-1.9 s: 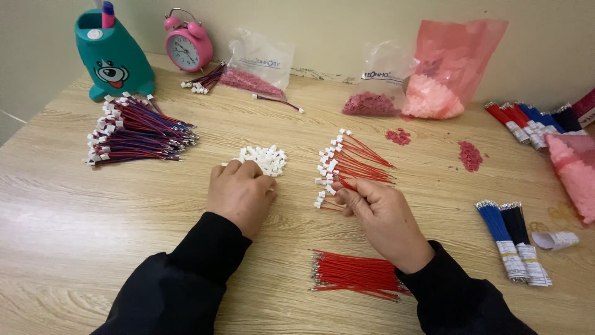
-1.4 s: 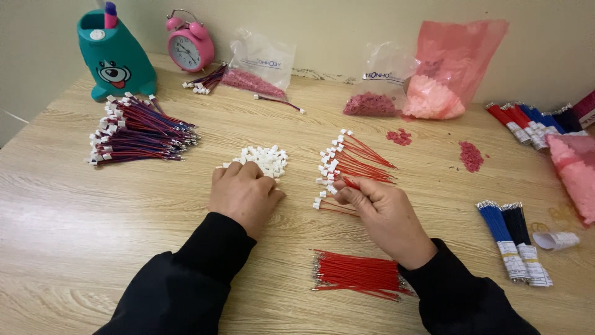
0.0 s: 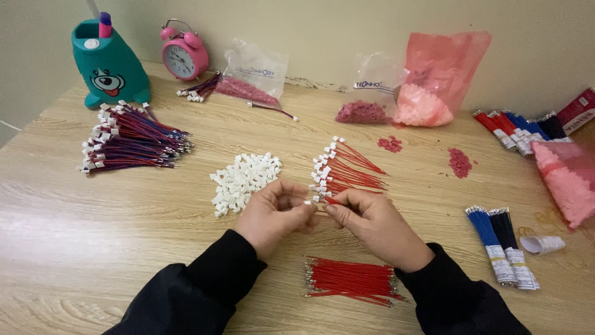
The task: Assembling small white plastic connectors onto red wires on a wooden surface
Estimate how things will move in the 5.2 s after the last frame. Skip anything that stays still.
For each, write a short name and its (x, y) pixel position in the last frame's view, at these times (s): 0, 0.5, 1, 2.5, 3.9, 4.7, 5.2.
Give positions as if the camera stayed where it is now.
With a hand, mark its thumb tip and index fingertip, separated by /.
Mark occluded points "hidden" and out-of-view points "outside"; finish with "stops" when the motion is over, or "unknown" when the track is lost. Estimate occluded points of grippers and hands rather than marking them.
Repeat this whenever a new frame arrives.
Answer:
left hand: (314, 211)/(309, 195) (319, 206)/(319, 203) (310, 199)/(317, 197) (315, 207)/(317, 200) (259, 202)/(254, 198) (314, 211)/(316, 204) (308, 205)/(313, 198)

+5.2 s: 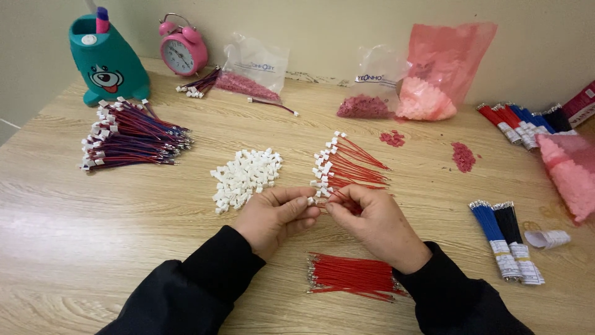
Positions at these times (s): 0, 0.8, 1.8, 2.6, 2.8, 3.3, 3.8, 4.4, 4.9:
small bunch of red wires: (342, 197) (342, 198) (337, 200) (339, 189) (342, 184) (342, 191) (335, 196) (334, 198) (333, 201)
small white plastic connector: (311, 200) (313, 199) (316, 204) (305, 213) (305, 213) (305, 213) (305, 213) hidden hidden
left hand: (309, 201)/(314, 194) (309, 197)/(312, 195) (314, 203)/(317, 202) (244, 210)/(246, 200) (244, 212)/(246, 202) (268, 209)/(273, 204) (274, 211)/(274, 207) (307, 196)/(311, 197) (307, 194)/(310, 200)
right hand: (327, 207)/(326, 204) (329, 209)/(326, 204) (328, 212)/(323, 213) (336, 192)/(329, 194) (340, 185)/(333, 187) (333, 193)/(326, 196) (325, 204)/(319, 200) (323, 206)/(319, 204) (323, 209)/(317, 207)

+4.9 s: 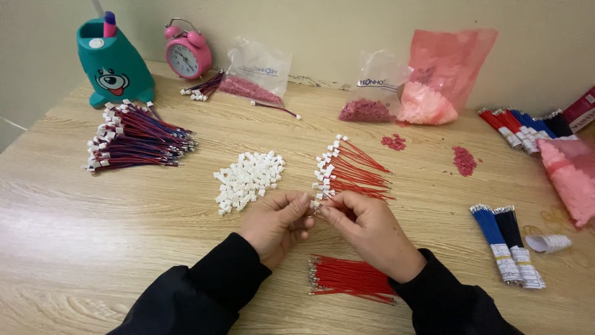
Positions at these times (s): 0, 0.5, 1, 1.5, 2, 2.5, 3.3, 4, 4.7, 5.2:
small bunch of red wires: (335, 204) (334, 207) (336, 210) (330, 202) (340, 188) (328, 203) (336, 206) (335, 206) (336, 214) (340, 196)
small white plastic connector: (313, 203) (317, 203) (319, 204) (320, 204) (307, 214) hidden hidden hidden hidden hidden
small white plastic connector: hidden hidden hidden hidden hidden (309, 205) (309, 206) (311, 206) (317, 210) (305, 217)
left hand: (309, 196)/(312, 202) (310, 204)/(312, 206) (314, 204)/(316, 208) (315, 201)/(319, 200) (266, 213)/(255, 216) (307, 204)/(315, 193) (305, 208)/(307, 199) (307, 210)/(312, 200) (312, 212)/(317, 204) (229, 202)/(220, 180)
right hand: (325, 211)/(319, 209) (324, 212)/(329, 221) (323, 211)/(330, 222) (321, 212)/(320, 214) (334, 199)/(329, 196) (321, 211)/(313, 210) (327, 210)/(322, 210) (327, 210)/(321, 210) (321, 214)/(327, 225) (340, 199)/(336, 196)

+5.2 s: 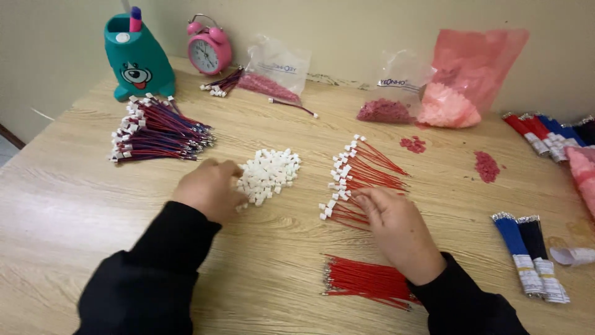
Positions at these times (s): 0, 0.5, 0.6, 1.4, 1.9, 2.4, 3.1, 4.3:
small bunch of red wires: (359, 197) (351, 195) (351, 195) (340, 210) (338, 209) (339, 210) (340, 211) (341, 219)
left hand: (245, 198)/(237, 176) (281, 201)/(284, 196) (277, 194)/(278, 193) (321, 210)/(322, 200) (314, 205)/(322, 196) (320, 211)/(321, 191) (321, 215)/(321, 193) (308, 196)/(311, 183)
right hand: (359, 200)/(354, 197) (349, 205)/(353, 209) (349, 204)/(352, 208) (341, 213)/(337, 208) (341, 213)/(336, 208) (343, 213)/(339, 213) (344, 214)/(340, 219) (339, 226)/(337, 220)

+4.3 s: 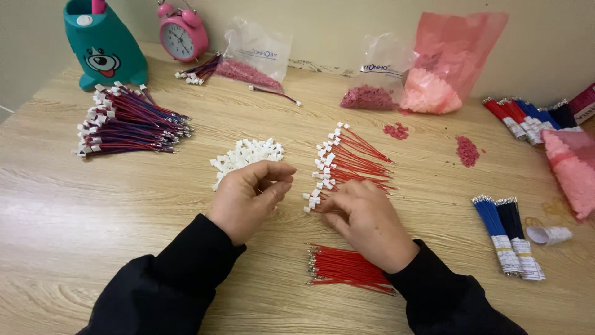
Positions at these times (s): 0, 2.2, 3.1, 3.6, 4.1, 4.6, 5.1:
small bunch of red wires: hidden (342, 218) (399, 168) (372, 181) (348, 192) (349, 196) (355, 194)
large bundle of loose red wires: (351, 269) (351, 269) (354, 284) (343, 280) stops
left hand: (290, 186)/(293, 173) (339, 302)/(337, 266) (323, 282)/(327, 274) (346, 192)/(347, 161) (268, 207)/(270, 198) (278, 205)/(271, 205) (305, 193)/(305, 190)
right hand: (323, 216)/(321, 210) (347, 228)/(352, 235) (390, 177)/(379, 182) (341, 220)/(330, 220) (341, 202)/(342, 202) (334, 204)/(357, 217) (335, 203)/(344, 214)

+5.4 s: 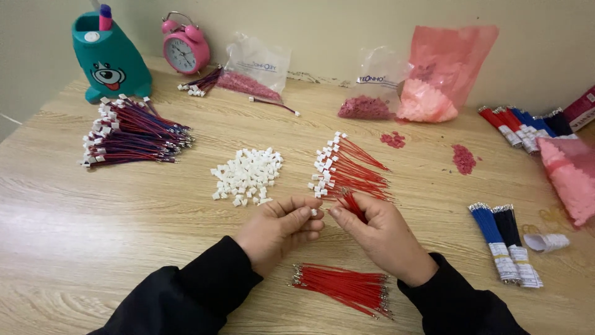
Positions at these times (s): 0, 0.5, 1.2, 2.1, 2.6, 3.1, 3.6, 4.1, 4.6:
small bunch of red wires: (353, 205) (352, 208) (349, 210) (347, 211) (346, 210) (343, 214) stops

